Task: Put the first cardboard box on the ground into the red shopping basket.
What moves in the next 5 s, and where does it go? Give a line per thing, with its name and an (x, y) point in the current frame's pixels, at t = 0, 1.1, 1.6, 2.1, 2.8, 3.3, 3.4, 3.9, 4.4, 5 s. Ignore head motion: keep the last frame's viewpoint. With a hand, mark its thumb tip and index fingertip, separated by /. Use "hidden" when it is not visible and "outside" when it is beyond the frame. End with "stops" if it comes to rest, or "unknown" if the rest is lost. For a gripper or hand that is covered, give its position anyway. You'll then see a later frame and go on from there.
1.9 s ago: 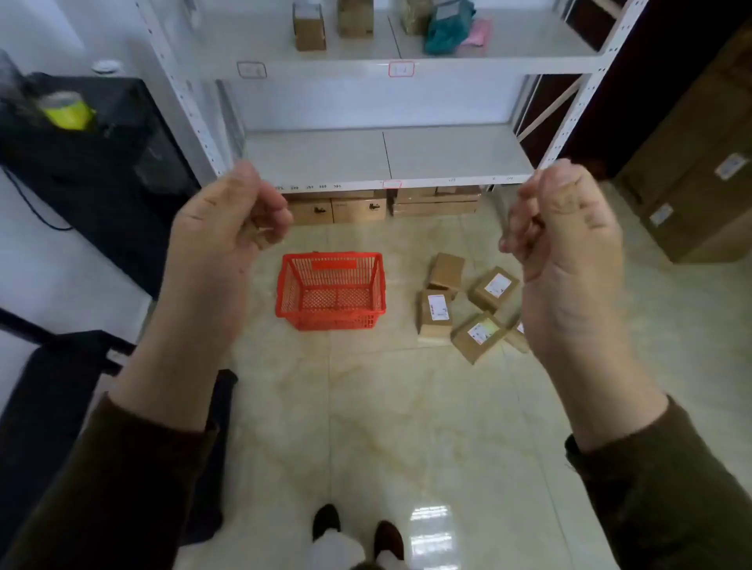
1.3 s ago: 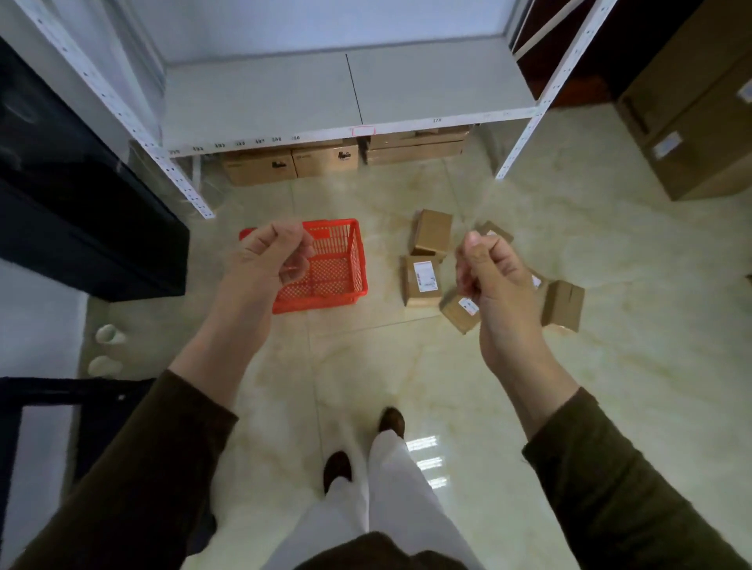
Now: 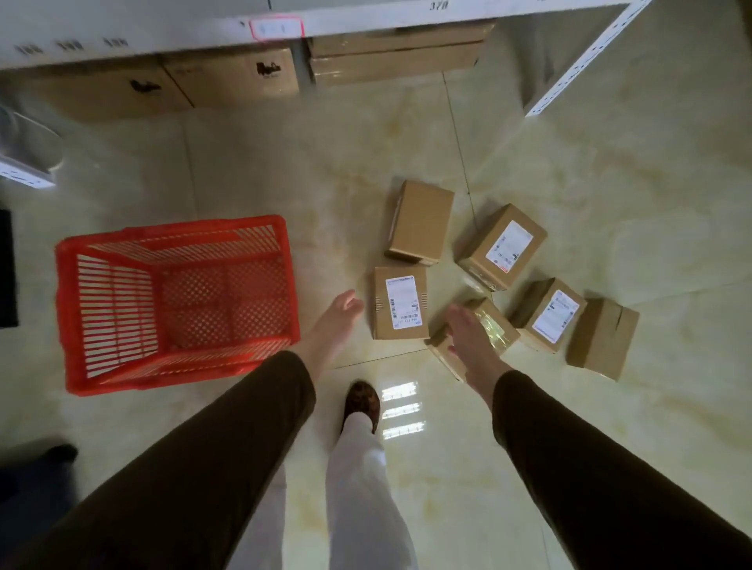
cardboard box with white barcode label: (401, 302) (391, 275) (213, 264) (156, 302) (187, 305) (193, 304) (193, 307) (197, 307) (188, 301) (177, 301)
left hand: (361, 300)/(354, 290) (362, 286)/(362, 278) (161, 289)/(156, 269) (102, 324)/(97, 305) (137, 316)/(138, 300) (140, 304)/(117, 286) (142, 304)/(127, 290) (146, 302)/(137, 280) (145, 319)/(136, 285) (141, 331)/(143, 307)
right hand: (449, 307)/(441, 314) (416, 280)/(418, 273) (231, 267)/(239, 254) (164, 306)/(171, 290) (163, 291)/(194, 291) (196, 297)/(209, 304) (193, 300)/(208, 309) (193, 309)/(216, 308) (185, 330)/(198, 320) (181, 321)/(194, 306)

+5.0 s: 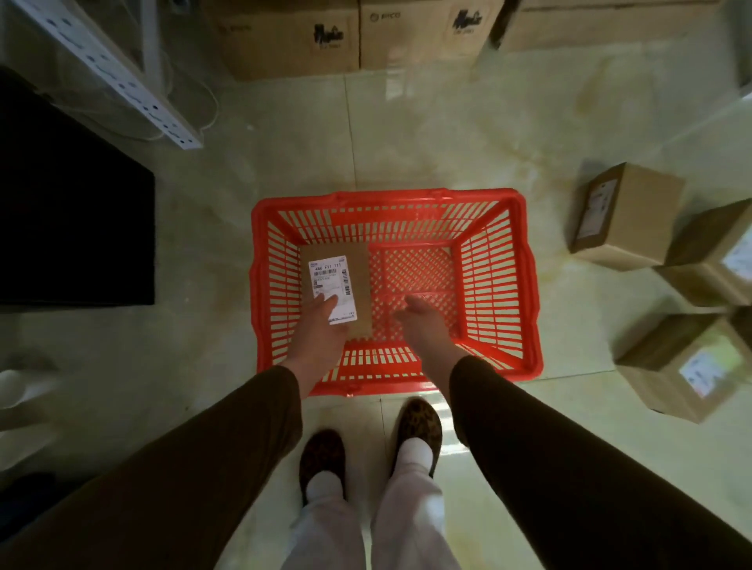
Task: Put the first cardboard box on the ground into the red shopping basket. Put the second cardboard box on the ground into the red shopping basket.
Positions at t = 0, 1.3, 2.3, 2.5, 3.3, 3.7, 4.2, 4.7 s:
plain-topped cardboard box: (630, 216) (630, 216) (630, 216) (630, 216) (726, 207) (653, 239) (514, 268) (436, 300)
left hand: (342, 324)/(338, 293) (747, 357)/(722, 338) (640, 237)/(603, 223) (632, 234)/(594, 224) (744, 265)/(705, 236) (672, 312)/(640, 274) (510, 337)/(467, 304) (383, 345)/(377, 305)
right hand: (397, 315)/(399, 298) outside unknown

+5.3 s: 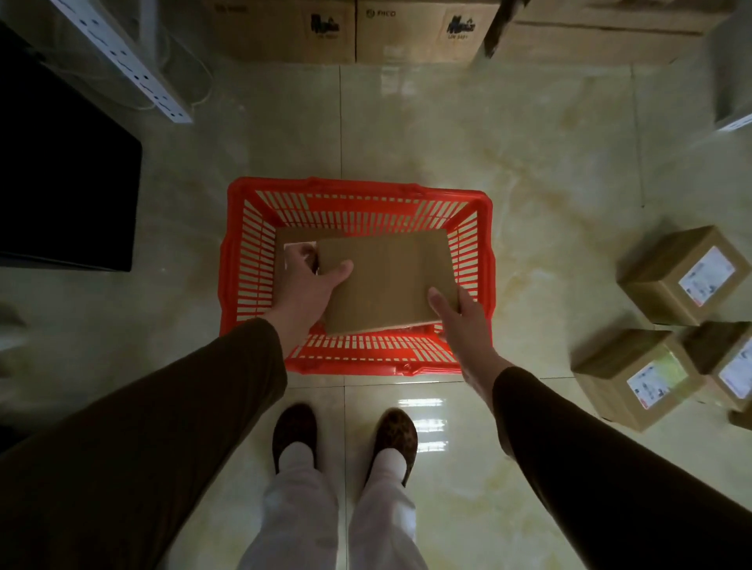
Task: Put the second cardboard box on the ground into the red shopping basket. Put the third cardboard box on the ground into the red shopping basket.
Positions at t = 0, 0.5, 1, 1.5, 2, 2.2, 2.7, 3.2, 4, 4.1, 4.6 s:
left hand: (348, 262)/(317, 244) (367, 269)/(358, 235) (373, 258)/(356, 227) (353, 257)/(344, 226) (354, 264)/(344, 224) (378, 275)/(361, 231) (539, 362)/(518, 312) (750, 443)/(711, 385) outside outside outside
right hand: (432, 290)/(438, 282) (427, 293)/(454, 284) (407, 306)/(423, 303) (398, 317)/(406, 305) (404, 304)/(405, 301) (433, 298)/(434, 291) (602, 385)/(609, 367) outside outside outside outside

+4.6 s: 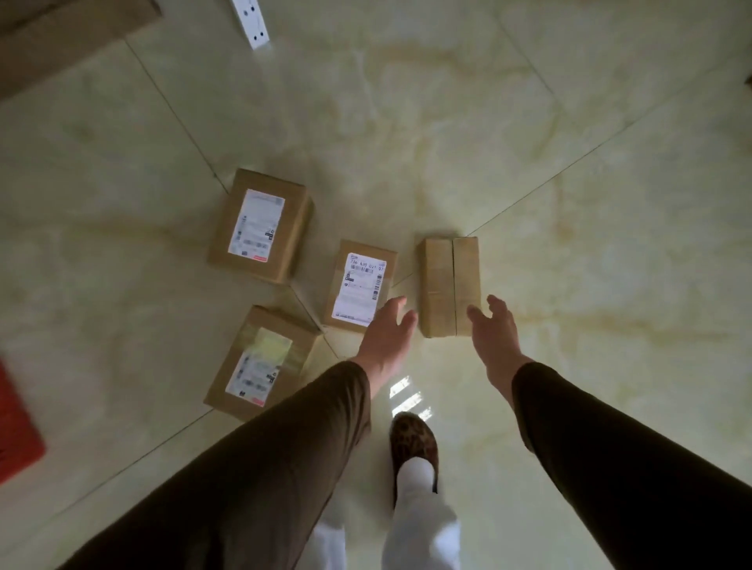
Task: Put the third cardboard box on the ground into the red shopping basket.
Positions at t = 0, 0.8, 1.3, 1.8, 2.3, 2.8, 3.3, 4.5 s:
narrow cardboard box with taped seam: (450, 286) (456, 267) (278, 261) outside outside outside outside outside
left hand: (413, 308)/(404, 295) (434, 295)/(430, 275) (244, 321)/(224, 290) outside outside outside outside outside
right hand: (472, 303)/(489, 293) (482, 295)/(484, 282) (312, 295)/(318, 262) outside outside outside outside outside

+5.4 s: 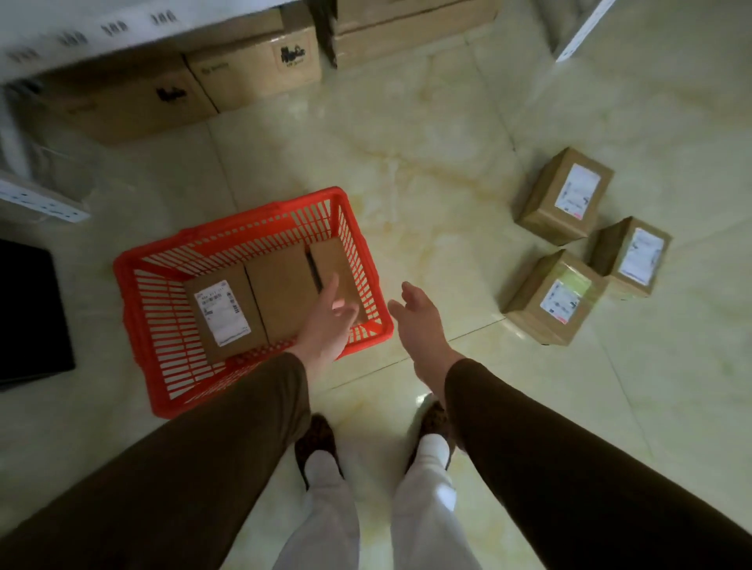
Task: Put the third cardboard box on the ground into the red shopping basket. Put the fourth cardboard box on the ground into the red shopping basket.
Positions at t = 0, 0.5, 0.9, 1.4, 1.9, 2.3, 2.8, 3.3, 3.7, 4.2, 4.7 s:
cardboard box with red-marked white label: (568, 195) (568, 195) (568, 195) (568, 195) (568, 195) (569, 194) (586, 174) (532, 192) (438, 227) (305, 288) (234, 296)
left hand: (358, 301)/(335, 272) (509, 317)/(483, 291) (573, 309)/(566, 312) (642, 264)/(620, 266) (598, 193)/(565, 187) (560, 204)/(553, 199) (585, 191)/(568, 177) (536, 229)/(509, 207) (435, 278)/(406, 256) (290, 352)/(261, 329) (209, 359)/(196, 333)
right hand: (392, 300)/(401, 286) (591, 317)/(586, 304) (666, 306)/(656, 300) (735, 263)/(730, 261) (643, 209)/(631, 213) (597, 216)/(590, 213) (633, 198)/(624, 188) (594, 223)/(581, 203) (501, 261)/(489, 235) (363, 323)/(346, 295) (276, 316)/(276, 301)

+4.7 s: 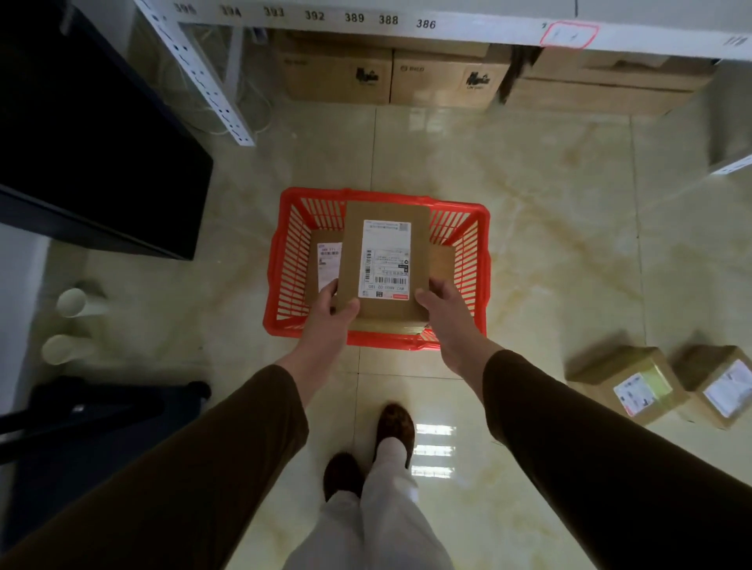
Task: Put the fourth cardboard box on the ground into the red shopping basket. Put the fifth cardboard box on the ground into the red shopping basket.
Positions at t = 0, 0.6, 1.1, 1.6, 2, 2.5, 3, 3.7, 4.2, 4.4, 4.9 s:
cardboard box with red-marked white label: (384, 261) (353, 267) (361, 264) (350, 267) (332, 265) (330, 259) stops
left hand: (359, 302)/(351, 277) (312, 271)/(317, 259) (330, 259)/(315, 242) (325, 250)/(318, 230) (312, 265)/(299, 221) (311, 283)/(296, 242) (316, 288)/(301, 241) (475, 346)/(456, 299) (634, 422)/(607, 368) (670, 432)/(643, 378) (731, 457)/(690, 409)
right hand: (419, 292)/(418, 279) (380, 257)/(406, 241) (386, 282)/(404, 274) (354, 293)/(397, 277) (346, 305)/(362, 294) (343, 304)/(355, 296) (359, 297)/(367, 293) (524, 354)/(524, 355) (703, 434)/(684, 432) (749, 448)/(728, 446) outside

